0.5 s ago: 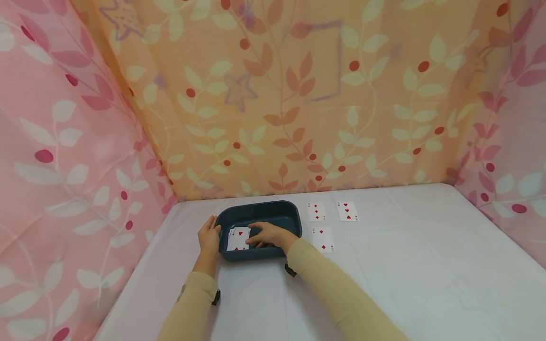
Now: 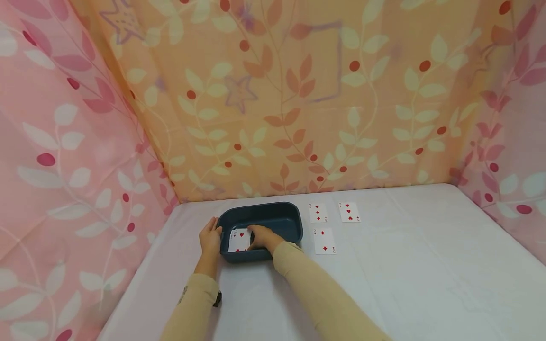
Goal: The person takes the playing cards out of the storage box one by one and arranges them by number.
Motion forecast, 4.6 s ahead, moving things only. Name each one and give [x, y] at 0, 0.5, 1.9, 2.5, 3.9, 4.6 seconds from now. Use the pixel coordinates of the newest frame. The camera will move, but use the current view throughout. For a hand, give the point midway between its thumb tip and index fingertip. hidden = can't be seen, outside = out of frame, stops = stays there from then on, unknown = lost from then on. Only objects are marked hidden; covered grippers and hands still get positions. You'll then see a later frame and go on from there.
two of hearts playing card: [241, 240] [244, 241] [245, 239] [246, 235] [273, 223] [292, 228]
right hand: [245, 241] [247, 244] [246, 242] [246, 230] [277, 215] [296, 219]

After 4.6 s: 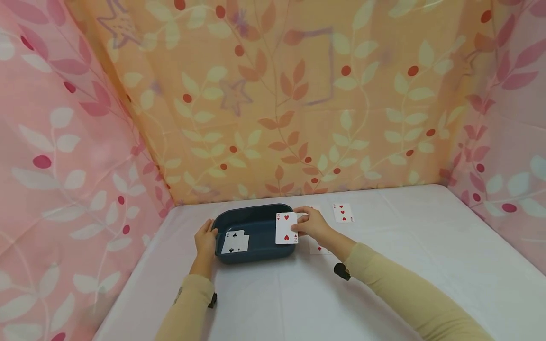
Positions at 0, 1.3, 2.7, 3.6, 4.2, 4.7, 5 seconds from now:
two of hearts playing card: [287, 228] [314, 229] [341, 236] [353, 240] stops
right hand: [291, 220] [319, 221] [348, 228] [363, 232] [363, 233] [367, 231] [357, 224]

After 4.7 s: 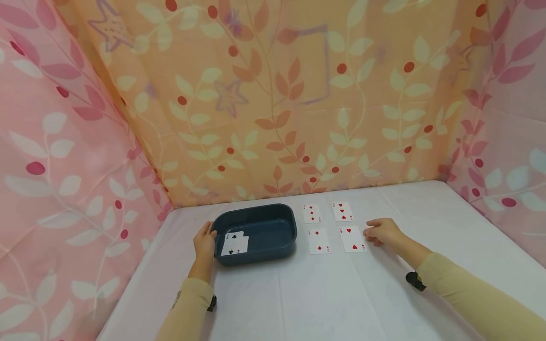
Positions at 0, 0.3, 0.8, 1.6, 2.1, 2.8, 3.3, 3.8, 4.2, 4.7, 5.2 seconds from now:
two of clubs playing card: [234, 244] [234, 244] [234, 244] [234, 244] [234, 244] [234, 244] [234, 245] [236, 244] [233, 244] [233, 242] [239, 233]
right hand: [367, 230] [357, 223] [324, 218] [289, 222] [266, 227] [238, 239] [239, 245] [241, 247] [239, 246] [237, 239] [244, 225]

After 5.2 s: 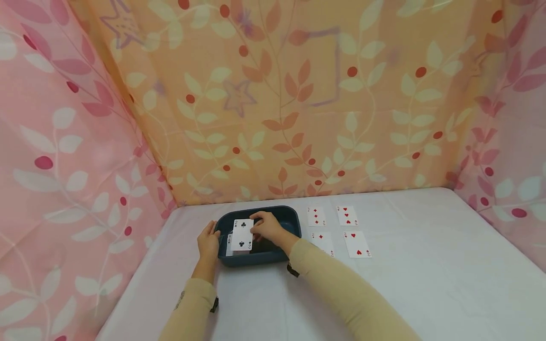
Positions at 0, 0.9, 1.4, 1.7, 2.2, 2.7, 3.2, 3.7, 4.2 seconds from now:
two of clubs playing card: [242, 234] [273, 226] [289, 226] [298, 226] [313, 227] [328, 229] [342, 230] [363, 233] [382, 238]
right hand: [248, 226] [278, 216] [296, 215] [305, 216] [321, 217] [335, 219] [349, 221] [372, 223] [392, 228]

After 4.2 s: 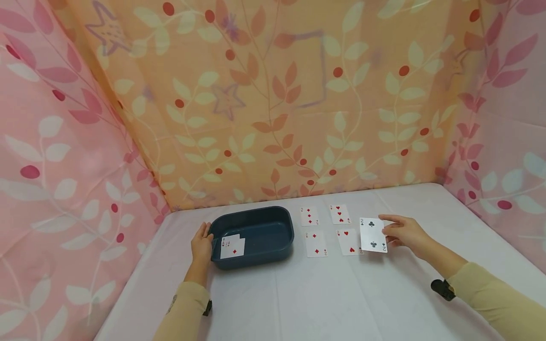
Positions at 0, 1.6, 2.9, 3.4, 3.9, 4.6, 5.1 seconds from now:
two of clubs playing card: [373, 235] [387, 240] stops
right hand: [382, 225] [398, 226] [328, 213] [311, 215] [289, 220] [254, 231] [239, 244]

